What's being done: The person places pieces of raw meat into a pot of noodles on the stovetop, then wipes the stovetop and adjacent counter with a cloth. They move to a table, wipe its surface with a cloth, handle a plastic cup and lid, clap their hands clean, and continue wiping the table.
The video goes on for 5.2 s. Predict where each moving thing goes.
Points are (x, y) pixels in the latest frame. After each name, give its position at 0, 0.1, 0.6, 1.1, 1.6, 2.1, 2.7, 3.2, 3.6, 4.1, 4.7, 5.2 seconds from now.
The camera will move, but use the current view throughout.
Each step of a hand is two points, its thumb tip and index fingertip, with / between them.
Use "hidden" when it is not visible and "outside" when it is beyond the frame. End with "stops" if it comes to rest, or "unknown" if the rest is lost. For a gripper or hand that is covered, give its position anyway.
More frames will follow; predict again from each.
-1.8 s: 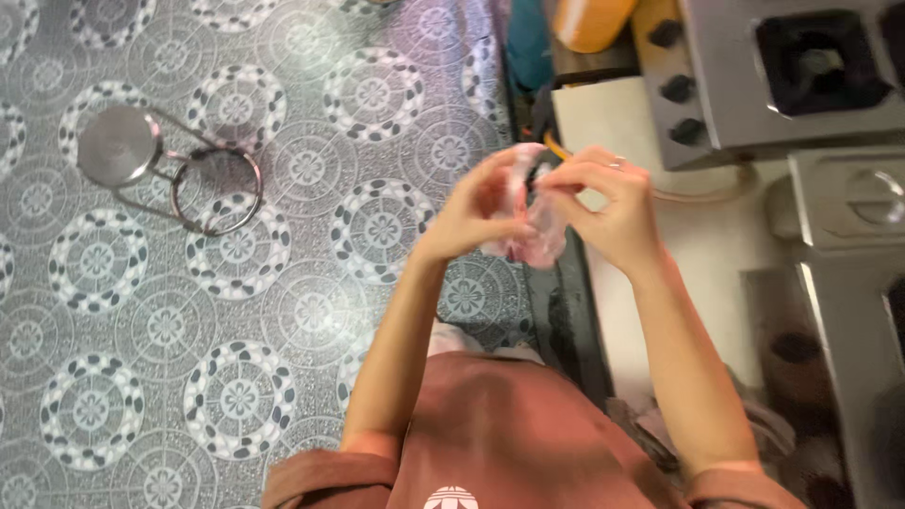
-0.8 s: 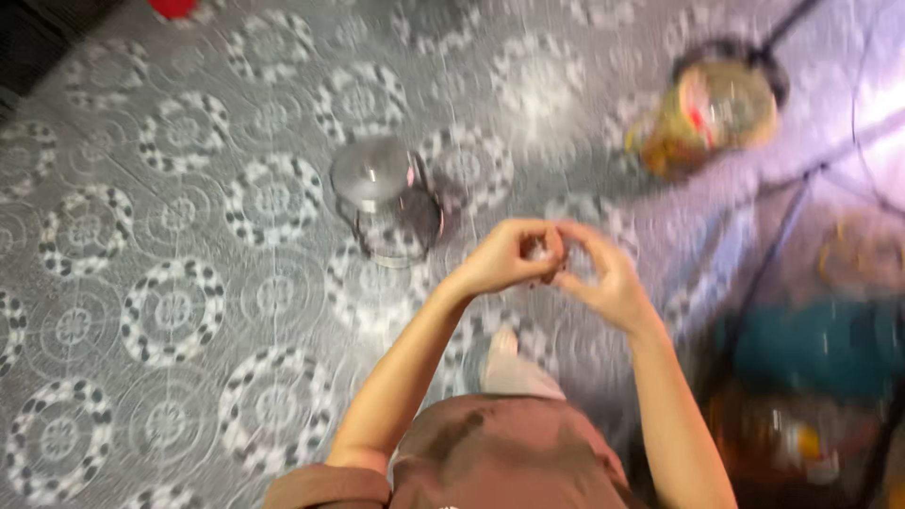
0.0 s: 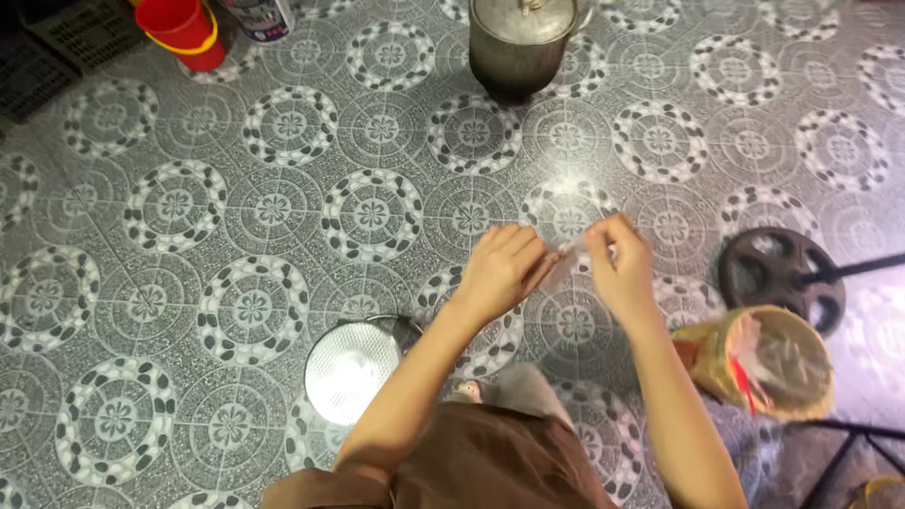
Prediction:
small clear plastic bag of raw meat: (563, 262) (558, 199) (474, 23) outside outside outside outside outside outside hidden hidden hidden
left hand: (553, 259)/(535, 258) (546, 202)/(527, 206) (467, 19)/(463, 37) outside outside outside outside outside outside outside outside outside
right hand: (591, 234)/(593, 239) (597, 164)/(601, 172) outside outside outside outside outside outside outside outside outside outside

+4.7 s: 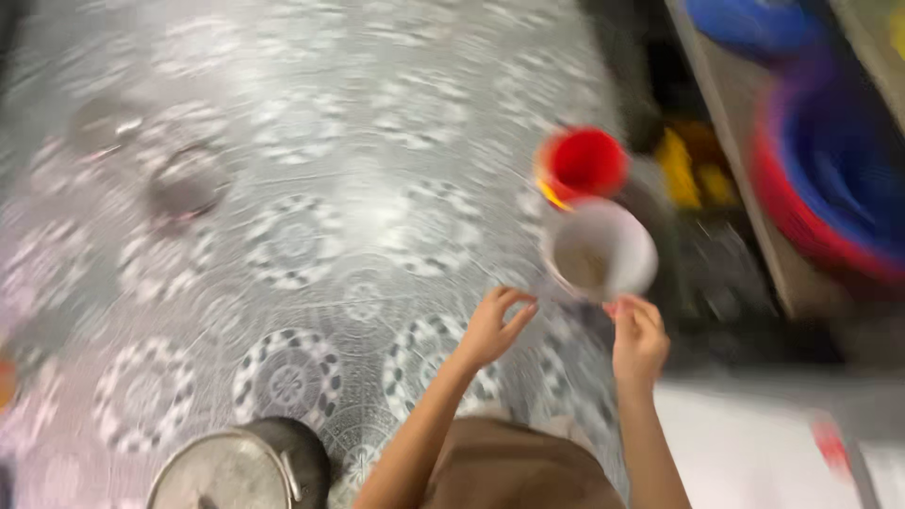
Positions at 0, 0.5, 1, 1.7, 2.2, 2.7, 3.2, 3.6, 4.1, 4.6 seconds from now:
left hand: (532, 310)/(530, 299) (350, 157)/(343, 153) (204, 38)/(222, 22) outside outside outside outside outside outside outside
right hand: (621, 303)/(614, 305) (375, 113)/(375, 107) outside outside outside outside outside outside outside outside

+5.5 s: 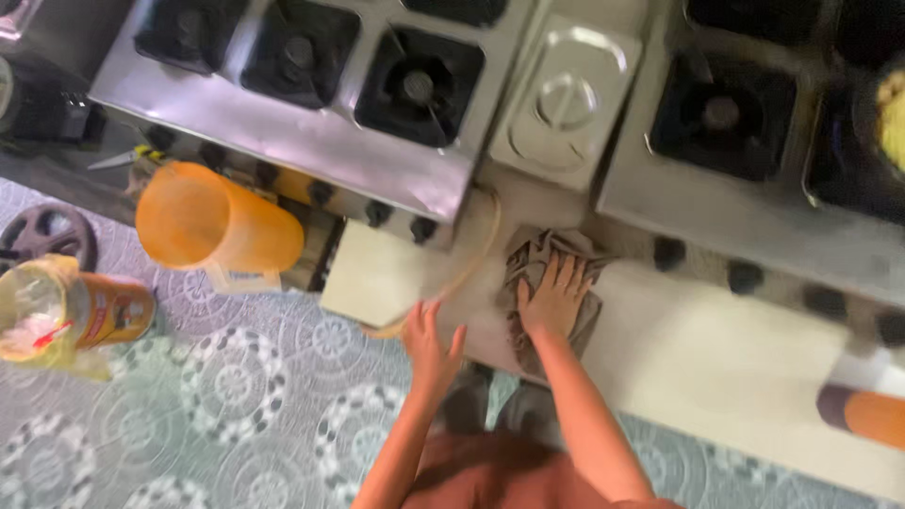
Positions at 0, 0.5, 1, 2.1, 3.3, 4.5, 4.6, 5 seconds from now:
large gray-brown wiping cloth: (549, 287) (525, 257) (487, 320) (554, 326) (323, 131) (302, 163) stops
orange plastic pitcher: (215, 223) (215, 223) (215, 223) (215, 223) (184, 241) (581, 273) stops
orange gas hose: (467, 271) (469, 273) (469, 266) (468, 259) (432, 312) stops
left hand: (463, 327)/(435, 300) (430, 323)/(421, 312) (427, 318)/(419, 315) (430, 318)/(420, 308) (182, 289)/(175, 295) (539, 338)/(529, 335) (541, 342)/(534, 336) (488, 360)/(469, 323)
right hand: (523, 279)/(559, 252) (496, 244)/(505, 209) (484, 352)/(477, 314) (552, 318)/(562, 301) (293, 138)/(293, 116) (646, 353)/(642, 344) (647, 358)/(639, 348) (532, 328)/(512, 330)

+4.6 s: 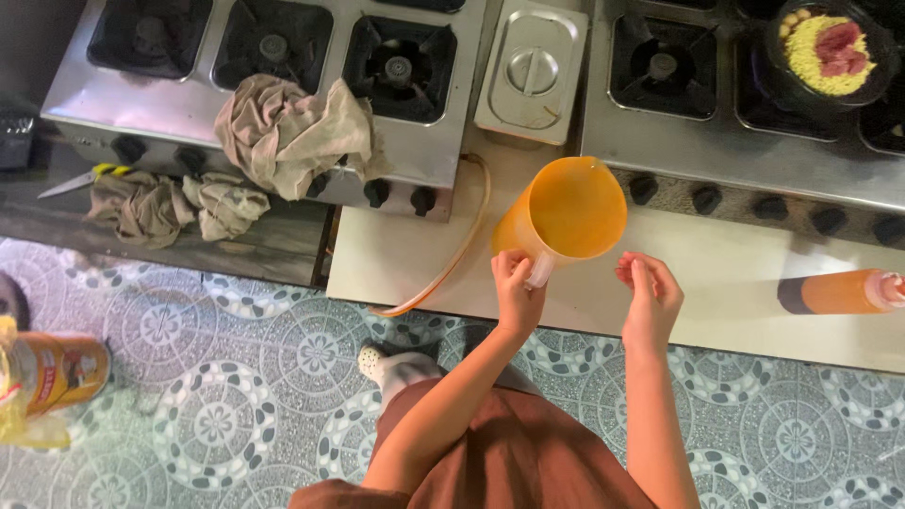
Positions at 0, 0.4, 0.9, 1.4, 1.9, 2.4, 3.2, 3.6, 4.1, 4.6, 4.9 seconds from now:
large gray-brown wiping cloth: (294, 134) (294, 134) (308, 130) (225, 111) (158, 101) (125, 125) (256, 166) (297, 136) (308, 75) (242, 149) (194, 139)
orange plastic pitcher: (563, 219) (381, 201) stops
left hand: (542, 274)/(535, 267) (499, 296)/(477, 263) (242, 277)/(249, 274) (144, 266)/(145, 267) (86, 202)/(81, 202) (70, 188)/(66, 182) (162, 143)/(146, 121) (171, 123)/(142, 98) (164, 118)/(132, 94) (150, 115)/(127, 94) (93, 124)/(83, 107)
right hand: (638, 261)/(629, 256) (548, 233)/(529, 242) (298, 125)/(341, 81) (225, 132)/(229, 93) (162, 133)/(153, 87) (143, 155)/(128, 101) (260, 166)/(276, 149) (300, 125)/(305, 123) (312, 61)/(315, 63) (236, 177)/(241, 175) (182, 154)/(185, 145)

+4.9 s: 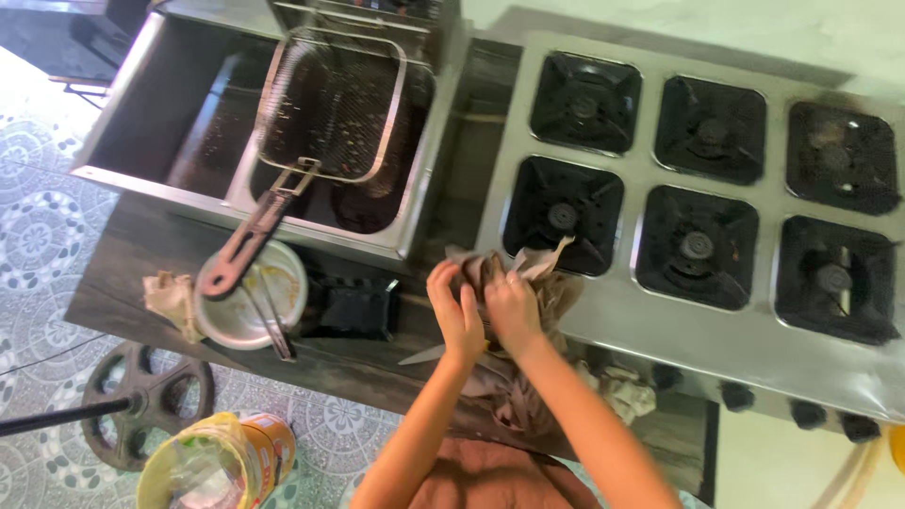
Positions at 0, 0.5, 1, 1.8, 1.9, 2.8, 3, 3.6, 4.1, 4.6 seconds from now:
large gray-brown wiping cloth: (520, 283) (527, 205) (533, 166) (519, 273) (544, 304) (862, 380) (837, 372) (690, 436) outside outside
left hand: (466, 286)/(457, 268) (491, 282)/(480, 261) (501, 290)/(490, 263) (493, 289)/(478, 264) (502, 299)/(491, 274) (626, 326)/(608, 288) (619, 322)/(607, 281) (682, 401)/(674, 356) outside outside
right hand: (494, 292)/(493, 280) (513, 200)/(516, 204) (535, 155)/(536, 157) (509, 309)/(509, 299) (531, 332)/(529, 319) (856, 367)/(861, 364) (802, 362)/(809, 367) (694, 425)/(688, 422) outside outside

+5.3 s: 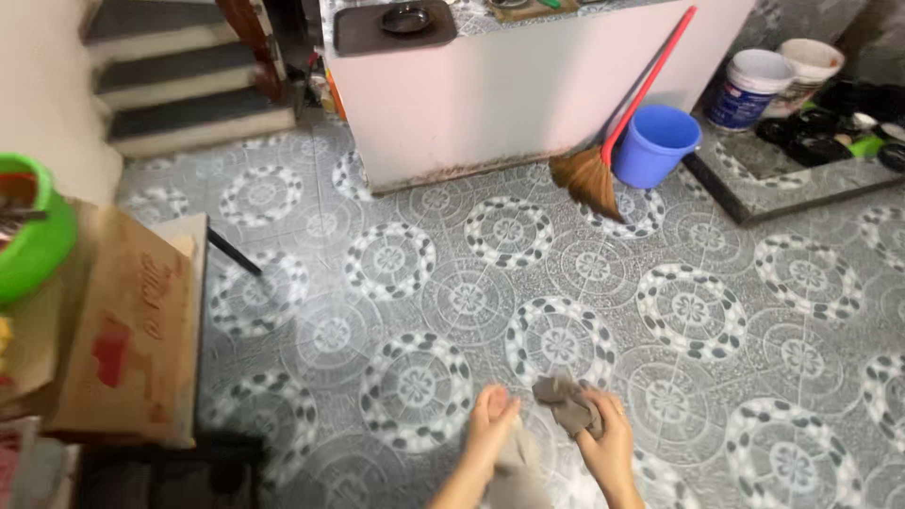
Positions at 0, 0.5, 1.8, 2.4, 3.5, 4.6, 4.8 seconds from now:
large gray-brown wiping cloth: (568, 404) (446, 268) outside hidden hidden hidden hidden
round metal plate: hidden hidden hidden hidden (510, 7) (556, 39) (556, 30)
metal scoop with black handle: hidden hidden hidden hidden (508, 12) (550, 42) (549, 34)
left hand: (518, 401)/(507, 389) (450, 288)/(445, 284) (295, 351)/(300, 346) (501, 228)/(500, 214) (493, 40)/(496, 44) (535, 57)/(537, 60) (533, 53)/(535, 55)
right hand: (582, 419)/(583, 387) (462, 286)/(447, 248) (279, 252)/(251, 260) (544, 147)/(531, 137) (543, 48)/(538, 51) (574, 74)/(572, 83) (590, 49)/(591, 53)

